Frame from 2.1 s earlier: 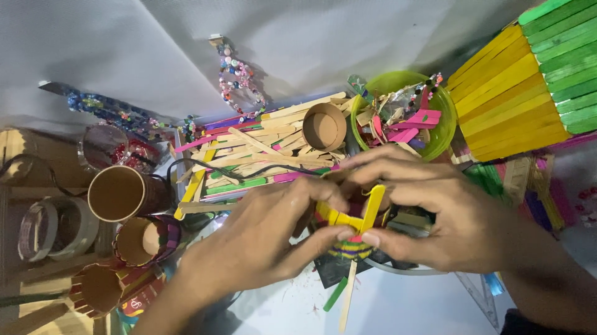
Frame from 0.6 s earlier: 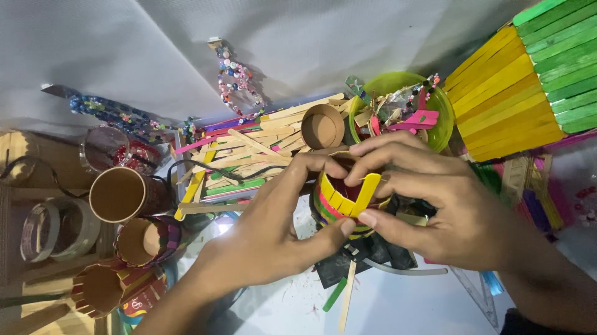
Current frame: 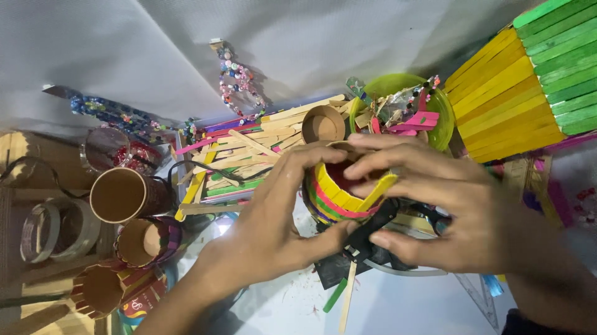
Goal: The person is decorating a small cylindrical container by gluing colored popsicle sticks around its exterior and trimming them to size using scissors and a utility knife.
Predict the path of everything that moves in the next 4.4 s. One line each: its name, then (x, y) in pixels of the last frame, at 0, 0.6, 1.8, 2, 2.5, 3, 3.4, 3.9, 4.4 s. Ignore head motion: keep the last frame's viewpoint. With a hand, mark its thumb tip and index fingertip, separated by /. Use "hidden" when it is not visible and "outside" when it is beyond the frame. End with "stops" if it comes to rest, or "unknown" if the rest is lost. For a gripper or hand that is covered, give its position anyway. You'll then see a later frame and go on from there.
cup covered in colored popsicle sticks: (343, 188) (320, 190) (328, 198) (329, 194) (341, 194) (344, 197) stops
short yellow popsicle stick: (379, 192) (333, 174) (348, 213) (360, 220) (375, 230) (378, 235) (381, 236) (381, 237) (382, 242)
black-handled scissors: (431, 214) (416, 198) (394, 227) (394, 231) (396, 236) (397, 240) (400, 243) stops
left hand: (349, 224)/(341, 158) (321, 221)/(324, 164) (319, 230)/(331, 142) (324, 243)/(319, 135) (347, 234)/(331, 133) (351, 236)/(338, 140) stops
right hand: (373, 234)/(375, 203) (442, 220)/(424, 195) (442, 269)/(399, 207) (433, 266)/(402, 210) (432, 249)/(407, 211) (437, 254)/(410, 219) (440, 259)/(415, 220) (440, 260)/(415, 221) (432, 265)/(414, 221)

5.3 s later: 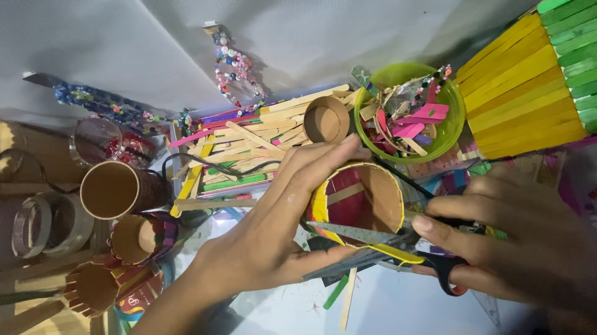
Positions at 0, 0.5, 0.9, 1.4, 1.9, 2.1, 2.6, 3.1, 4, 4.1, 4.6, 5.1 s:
cup covered in colored popsicle sticks: (355, 205) (359, 208) (356, 204) (360, 204) (361, 205) (359, 202) (356, 197) (350, 198) (365, 218) (368, 225) (381, 221) (369, 236)
short yellow popsicle stick: (396, 253) (398, 254) (397, 250) (398, 249) (403, 252) (401, 246) (348, 193) (349, 200) (359, 192) hidden hidden hidden
black-handled scissors: (406, 246) (401, 247) (403, 244) (402, 242) (404, 246) (405, 242) (417, 227) (421, 220) (432, 205) stops
left hand: (363, 249)/(347, 145) (363, 249)/(356, 145) (362, 244)/(350, 146) (364, 246)/(358, 148) (366, 249)/(361, 147) (366, 243)/(357, 145) (365, 241)/(356, 140) (361, 253)/(358, 157) (369, 265)/(369, 171) (360, 263)/(377, 188) (407, 272)/(417, 276) (384, 304)/(371, 203)
right hand: (437, 267)/(424, 226) (419, 280)/(418, 229) (435, 261)/(419, 225) (427, 277)/(415, 223) (427, 286)/(420, 223) (425, 274)/(418, 220) (432, 259)/(431, 210) (492, 247)/(494, 212) (438, 244)/(419, 240) (421, 236)/(404, 224) (382, 245)/(399, 245) (365, 243)/(390, 251)

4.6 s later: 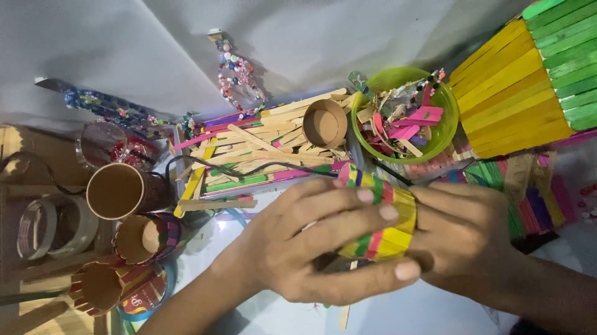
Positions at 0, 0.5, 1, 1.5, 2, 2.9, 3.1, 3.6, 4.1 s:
cup covered in colored popsicle sticks: (375, 214) (365, 231) (358, 284) (323, 201) (365, 212) (299, 159) (298, 149) stops
short yellow popsicle stick: hidden hidden hidden hidden (444, 214) hidden hidden hidden (354, 193)
small brown paper cup: (325, 124) (325, 124) (325, 124) (325, 124) (325, 124) (323, 119) (318, 98) stops
left hand: (401, 264)/(410, 266) (381, 295)/(366, 197) outside/(402, 285) (336, 261)/(319, 153) (366, 258)/(362, 163) (306, 185)/(322, 168) (296, 168)/(305, 157) (371, 214)/(383, 209) (354, 209)/(363, 181)
right hand: (377, 238)/(394, 240) (363, 240)/(387, 247) (359, 279)/(368, 274) (404, 210)/(381, 208) (400, 235)/(394, 223) (426, 168)/(411, 157) (432, 154)/(416, 142) (372, 199)/(379, 188) (424, 215)/(407, 189)

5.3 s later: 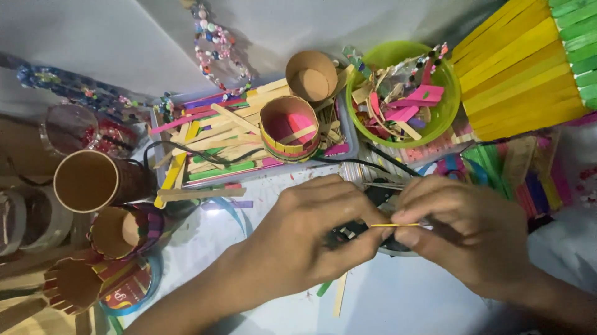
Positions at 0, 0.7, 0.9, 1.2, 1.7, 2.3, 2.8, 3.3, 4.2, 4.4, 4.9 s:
short yellow popsicle stick: (394, 225) hidden hidden hidden hidden hidden hidden (357, 261) hidden hidden hidden
black hot glue gun: (373, 207) (373, 207) (373, 207) (373, 207) (373, 207) (373, 207) (373, 207) (373, 207) (373, 207) (348, 219) (348, 225)
left hand: (384, 227)/(382, 231) (311, 275)/(315, 274) (318, 271)/(321, 265) (316, 270)/(324, 261) (319, 270)/(327, 255) (314, 285)/(324, 258) (316, 284)/(327, 254) (344, 268)/(332, 256) (270, 218)/(291, 226) (245, 196)/(246, 183) (292, 160)/(248, 170)
right hand: (398, 229)/(400, 219) (342, 248)/(335, 245) (343, 250)/(334, 247) (336, 246)/(333, 249) (335, 247)/(338, 253) (340, 259)/(343, 264) (352, 264)/(341, 260) (367, 249)/(346, 254) (406, 205)/(358, 189) (386, 207)/(345, 199) (363, 202)/(346, 207)

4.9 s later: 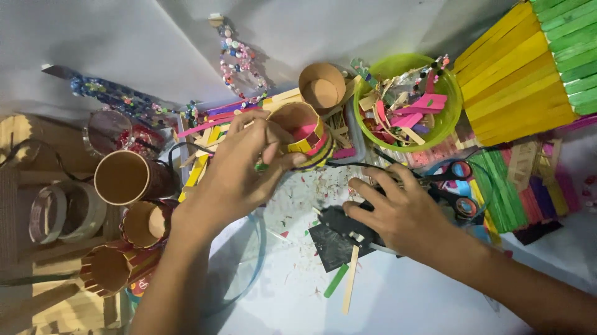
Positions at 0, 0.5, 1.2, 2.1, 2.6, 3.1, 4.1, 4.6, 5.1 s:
cup covered in colored popsicle sticks: (300, 136) (319, 171) (324, 204) (340, 205) stops
black hot glue gun: (353, 221) (466, 219) (448, 227) (436, 241) (430, 246) (431, 251) (433, 260) stops
left hand: (301, 159)/(263, 166) (306, 183)/(274, 186) (308, 194)/(282, 208) (325, 207)/(291, 215) (324, 203)/(291, 213) (326, 206)/(293, 213) stops
right hand: (367, 202)/(351, 205) (414, 228)/(403, 195) (430, 256)/(405, 209) (407, 272)/(414, 222) (397, 283)/(411, 222) (394, 284)/(420, 243) (405, 298)/(425, 249) (415, 267)/(414, 282) (412, 295)/(426, 263)

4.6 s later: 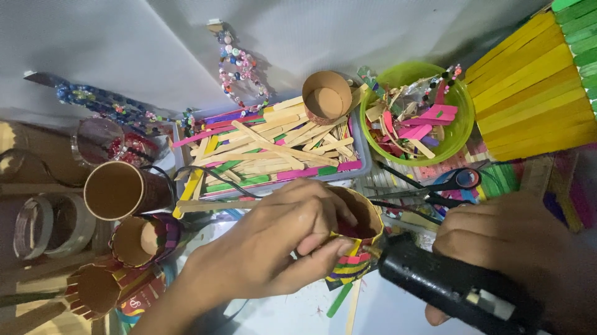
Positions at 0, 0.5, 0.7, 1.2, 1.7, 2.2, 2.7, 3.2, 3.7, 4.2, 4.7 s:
black hot glue gun: (455, 286) (450, 284) (450, 283) (448, 285) (455, 286) (450, 284) (450, 285) (461, 277) (456, 282) (463, 275) (457, 276)
right hand: (434, 301)/(431, 314) (426, 324)/(440, 288) (424, 323)/(447, 280) (426, 327)/(438, 289) (431, 329)/(446, 281) (426, 323)/(441, 288) (426, 329)/(441, 283) (440, 323)/(448, 269) (429, 322)/(440, 294) (436, 316)/(442, 257) (432, 320)/(431, 264)

